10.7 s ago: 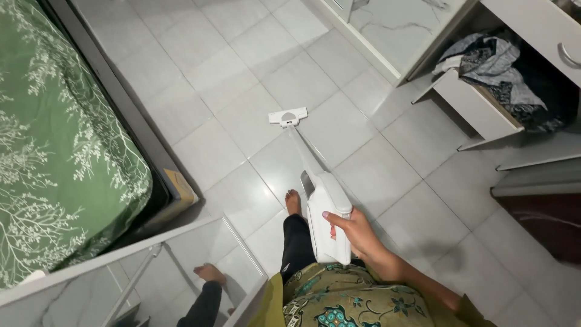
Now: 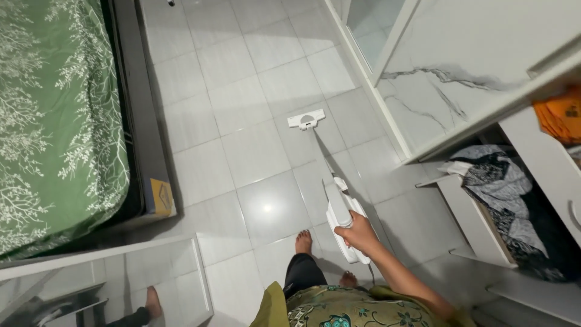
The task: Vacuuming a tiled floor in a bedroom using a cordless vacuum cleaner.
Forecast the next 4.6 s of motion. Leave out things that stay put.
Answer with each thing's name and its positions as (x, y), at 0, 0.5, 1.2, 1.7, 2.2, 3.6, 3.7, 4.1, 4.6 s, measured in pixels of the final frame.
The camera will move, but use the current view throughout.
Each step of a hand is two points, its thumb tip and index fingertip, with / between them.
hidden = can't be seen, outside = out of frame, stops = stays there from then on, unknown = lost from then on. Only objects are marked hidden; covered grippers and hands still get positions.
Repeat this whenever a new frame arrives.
white stick vacuum cleaner: (332, 189) (375, 254) (363, 239) (321, 171) (313, 162) (345, 255) (340, 246) (307, 199) (280, 159)
right hand: (335, 231)/(339, 227) (389, 311)/(393, 304) (375, 285)/(380, 280) (325, 202)/(330, 201) (315, 188)/(321, 184) (375, 304)/(374, 306) (367, 295)/(366, 296) (324, 237)/(321, 236) (288, 191)/(284, 188)

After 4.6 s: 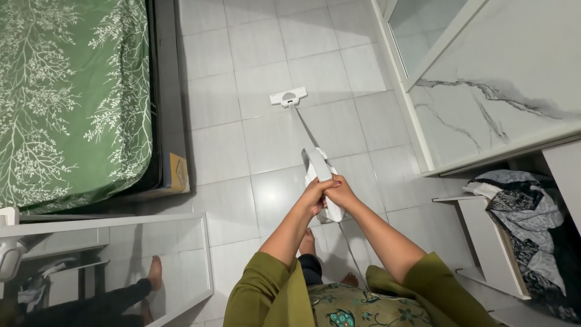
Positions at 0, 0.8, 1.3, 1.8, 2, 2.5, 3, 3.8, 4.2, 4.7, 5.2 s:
white stick vacuum cleaner: (316, 158) (331, 212) (357, 263) (359, 262) (353, 243) (322, 174) (309, 153) (341, 230) (353, 260) (349, 243) (321, 179)
left hand: (341, 183)/(332, 180) (362, 247)/(350, 236) outside/(393, 308) (415, 326)/(395, 306) (402, 297)/(384, 280) (353, 196)/(341, 191) (337, 176)/(327, 173) (382, 275)/(365, 261) (402, 321)/(388, 303) (397, 298)/(385, 287) (356, 210)/(344, 206)
right hand: (320, 193)/(317, 189) (338, 252)/(332, 242) (376, 317)/(370, 306) (375, 314)/(370, 305) (367, 296)/(362, 285) (325, 210)/(322, 204) (309, 187)/(307, 183) (350, 278)/(346, 269) (369, 309)/(364, 301) (365, 289)/(361, 287) (326, 223)/(326, 221)

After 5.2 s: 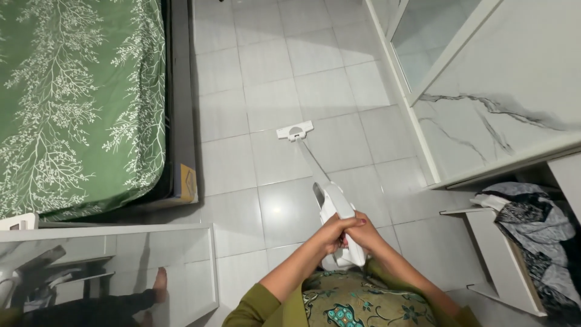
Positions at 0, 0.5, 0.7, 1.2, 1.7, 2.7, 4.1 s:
white stick vacuum cleaner: (330, 191) (314, 149) (310, 132) (306, 90) (301, 93) (314, 142) (274, 51)
left hand: (364, 221)/(352, 217) (342, 165)/(333, 169) (337, 145)/(328, 150) (333, 101)/(324, 112) (328, 106)/(321, 116) (346, 164)/(338, 168) (292, 57)/(288, 73)
right hand: (335, 234)/(334, 232) (327, 201)/(326, 200) (349, 178)/(347, 179) (361, 137)/(359, 139) (360, 147)/(357, 148) (327, 182)/(326, 182) (272, 71)/(274, 74)

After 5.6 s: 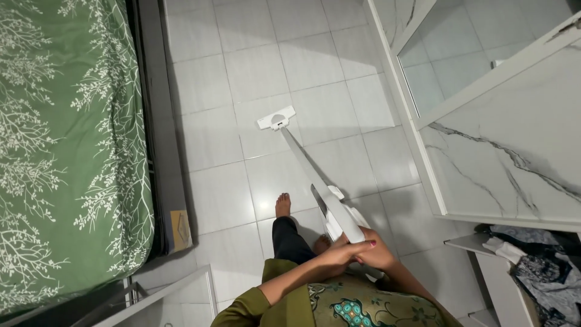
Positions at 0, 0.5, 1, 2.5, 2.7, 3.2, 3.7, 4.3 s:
white stick vacuum cleaner: (328, 196) (308, 164) (274, 121) (331, 172) (336, 174) (301, 142) (252, 104) (251, 117)
left hand: (370, 240)/(370, 239) (349, 199)/(347, 190) (308, 142)/(300, 146) (381, 205)/(375, 202) (385, 207)/(381, 207) (342, 158)/(332, 161) (283, 113)/(274, 122) (283, 133)/(274, 140)
right hand: (341, 238)/(340, 228) (331, 206)/(329, 206) (290, 161)/(291, 157) (355, 213)/(355, 212) (364, 216)/(368, 216) (327, 176)/(325, 176) (274, 140)/(270, 137) (273, 157)/(266, 152)

